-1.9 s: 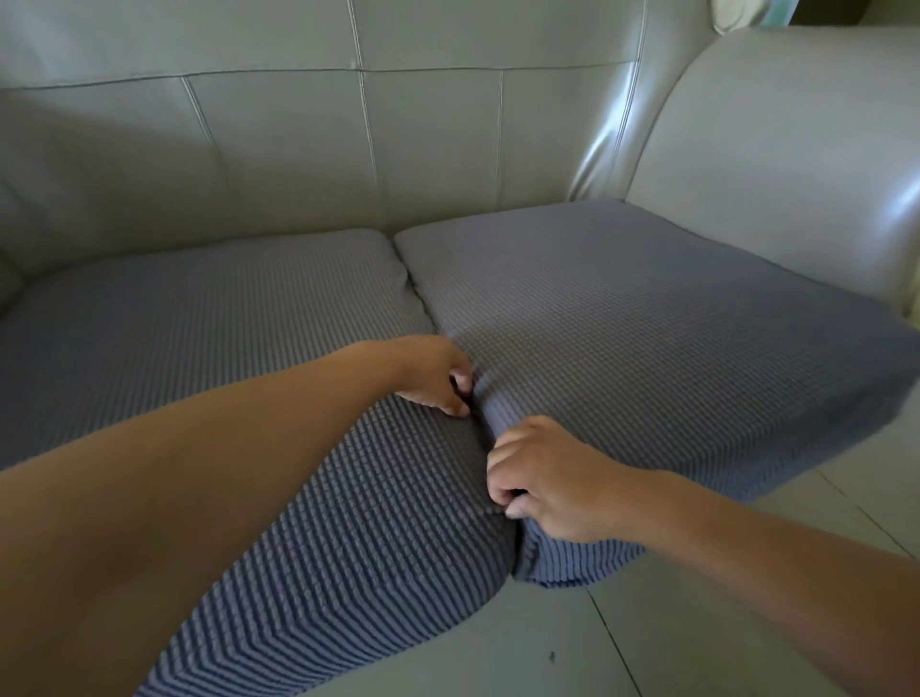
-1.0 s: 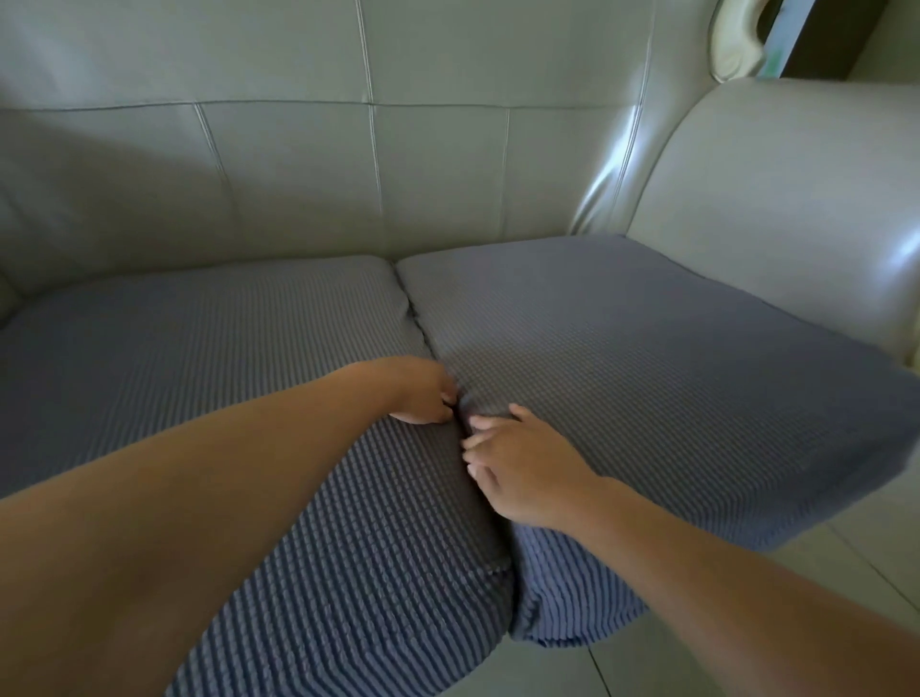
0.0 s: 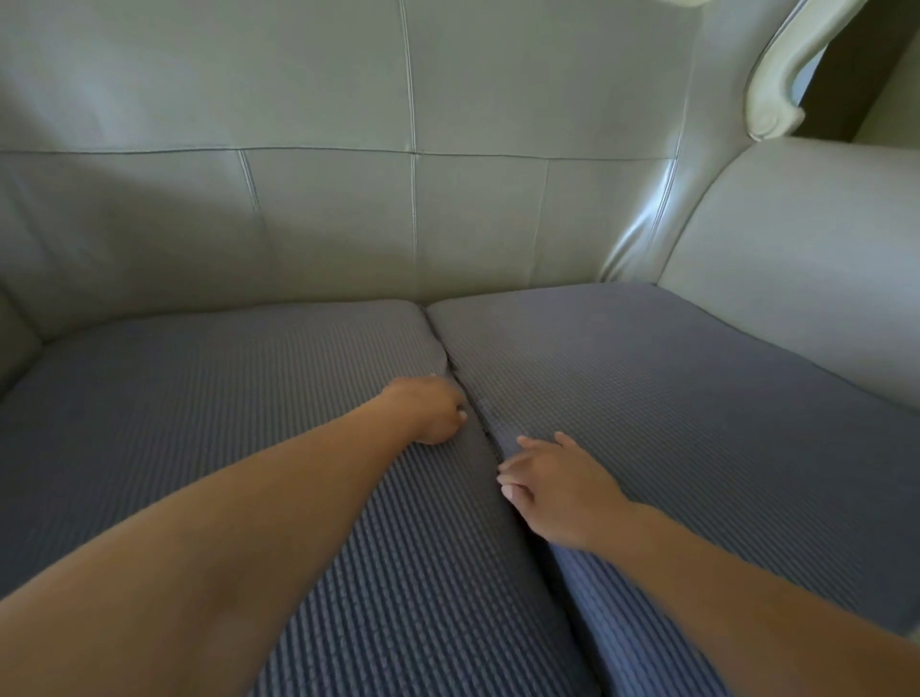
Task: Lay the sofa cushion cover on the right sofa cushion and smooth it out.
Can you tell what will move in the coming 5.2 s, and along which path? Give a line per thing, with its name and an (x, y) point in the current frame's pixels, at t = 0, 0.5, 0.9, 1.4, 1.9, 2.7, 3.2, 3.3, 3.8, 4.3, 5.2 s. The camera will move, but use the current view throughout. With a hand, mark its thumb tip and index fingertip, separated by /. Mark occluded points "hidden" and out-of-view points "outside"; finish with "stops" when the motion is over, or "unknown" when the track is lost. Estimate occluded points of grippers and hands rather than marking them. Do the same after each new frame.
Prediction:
gray ribbed sofa cushion cover: (668, 438) (622, 391) (613, 343) (579, 327) (564, 304) (562, 327) (558, 329) (561, 319) (578, 318) (602, 339) (603, 350)
left hand: (463, 410)/(450, 409) (459, 383)/(450, 373) (419, 365)/(429, 350) (430, 340)/(441, 336) (441, 336)/(436, 336) (412, 315)/(415, 309) (426, 315)/(415, 318) (428, 314)/(417, 316) (448, 356)/(436, 329) (450, 368)/(445, 371) (449, 396)/(453, 396)
right hand: (505, 479)/(495, 468) (475, 444)/(466, 405) (469, 401)/(456, 368) (446, 364)/(451, 372) (422, 347)/(427, 339) (431, 353)/(423, 336) (429, 334)/(418, 320) (432, 322)/(423, 314) (449, 374)/(438, 362) (459, 406)/(456, 405) (462, 440)/(452, 422)

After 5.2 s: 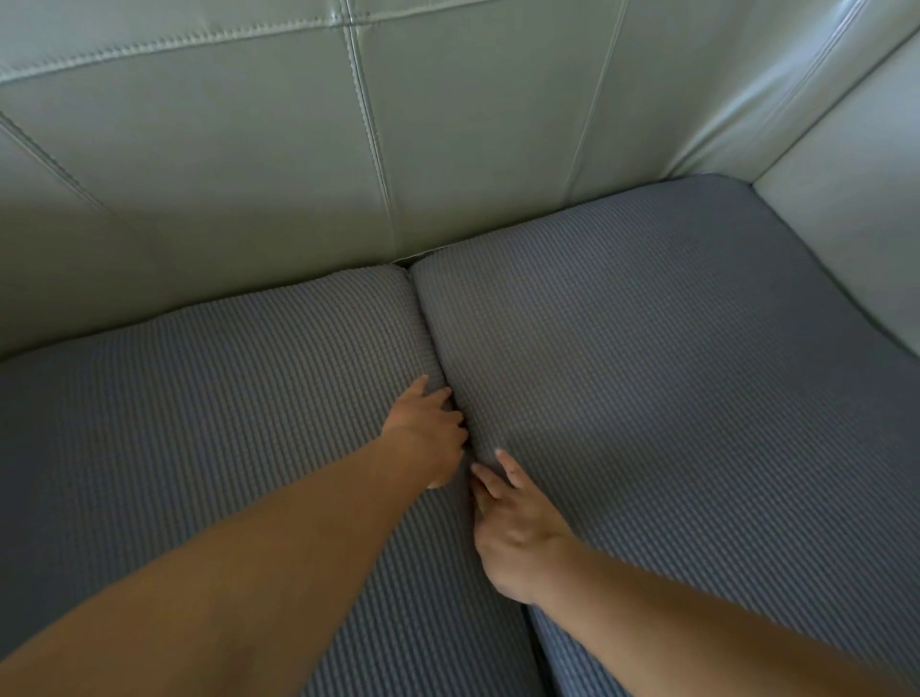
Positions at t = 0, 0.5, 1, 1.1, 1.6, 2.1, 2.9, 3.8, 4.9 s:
gray ribbed sofa cushion cover: (668, 402) (703, 423) (714, 399) (708, 385) (685, 365) (686, 349) (771, 368) (833, 397) (819, 401)
left hand: (458, 459)/(462, 431) (472, 471)/(460, 463) (552, 375)/(534, 326) (588, 340)/(560, 287) (695, 317)/(667, 274) (822, 341)/(825, 301) outside outside outside
right hand: (478, 549)/(464, 493) (491, 523)/(470, 486) (589, 429)/(565, 377) (656, 368)/(641, 317) (776, 328)/(767, 292) (854, 359)/(836, 334) outside outside outside

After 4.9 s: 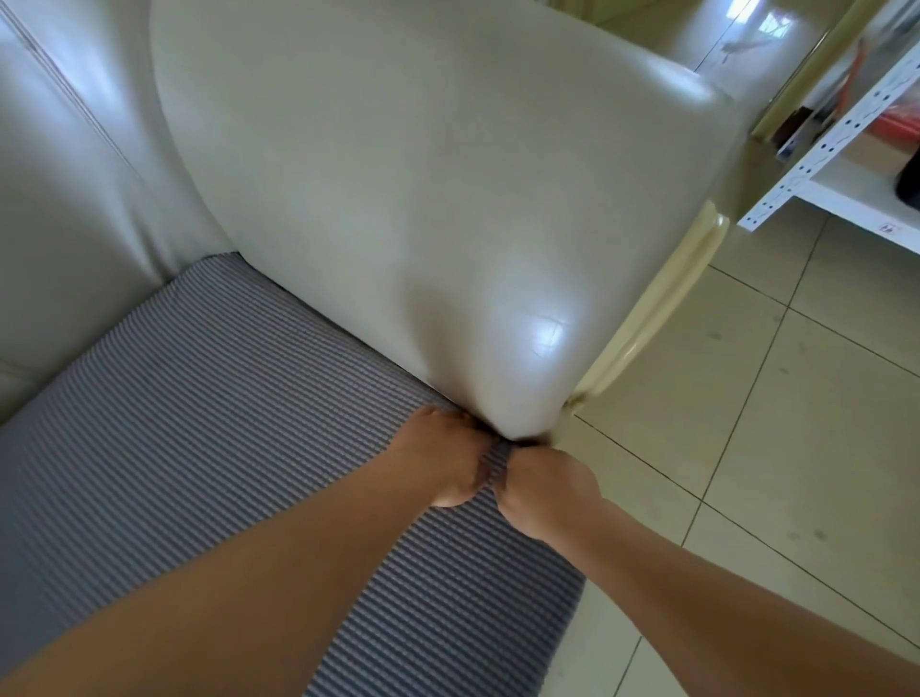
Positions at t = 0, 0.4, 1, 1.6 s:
gray ribbed sofa cushion cover: (237, 517) (233, 495) (164, 477) (172, 479)
left hand: (496, 457)/(501, 433) (395, 396)/(404, 361) (165, 408)/(144, 370) (47, 454)/(15, 427)
right hand: (499, 470)/(508, 472) (407, 446)/(408, 406) (221, 406)/(219, 373) (111, 377)/(117, 338)

